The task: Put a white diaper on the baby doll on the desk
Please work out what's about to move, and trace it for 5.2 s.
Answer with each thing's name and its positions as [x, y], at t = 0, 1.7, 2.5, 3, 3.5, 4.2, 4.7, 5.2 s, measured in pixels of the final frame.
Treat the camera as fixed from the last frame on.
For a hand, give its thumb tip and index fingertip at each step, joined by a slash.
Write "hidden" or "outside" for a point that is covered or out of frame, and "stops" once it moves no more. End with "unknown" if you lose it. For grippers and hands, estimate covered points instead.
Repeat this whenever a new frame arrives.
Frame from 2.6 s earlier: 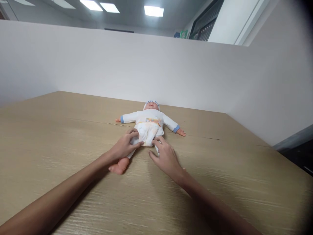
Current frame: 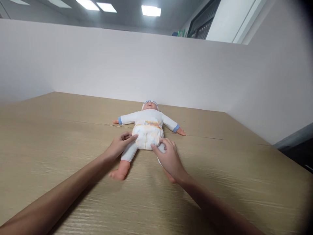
baby doll in white outfit: [148, 130] [158, 160] hidden hidden hidden hidden hidden hidden
white diaper: [147, 136] [160, 164] hidden hidden hidden hidden hidden outside
left hand: [139, 134]/[138, 137] [134, 142]/[128, 139] unknown
right hand: [153, 144]/[155, 143] [178, 145]/[176, 144] outside outside unknown

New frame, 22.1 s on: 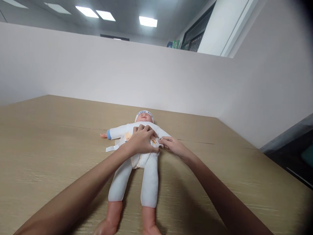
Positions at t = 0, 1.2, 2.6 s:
left hand: [159, 150]/[156, 137] [129, 127]/[129, 128] [124, 129]/[119, 138]
right hand: [157, 140]/[163, 147] [156, 156]/[152, 138] [118, 134]/[123, 143]

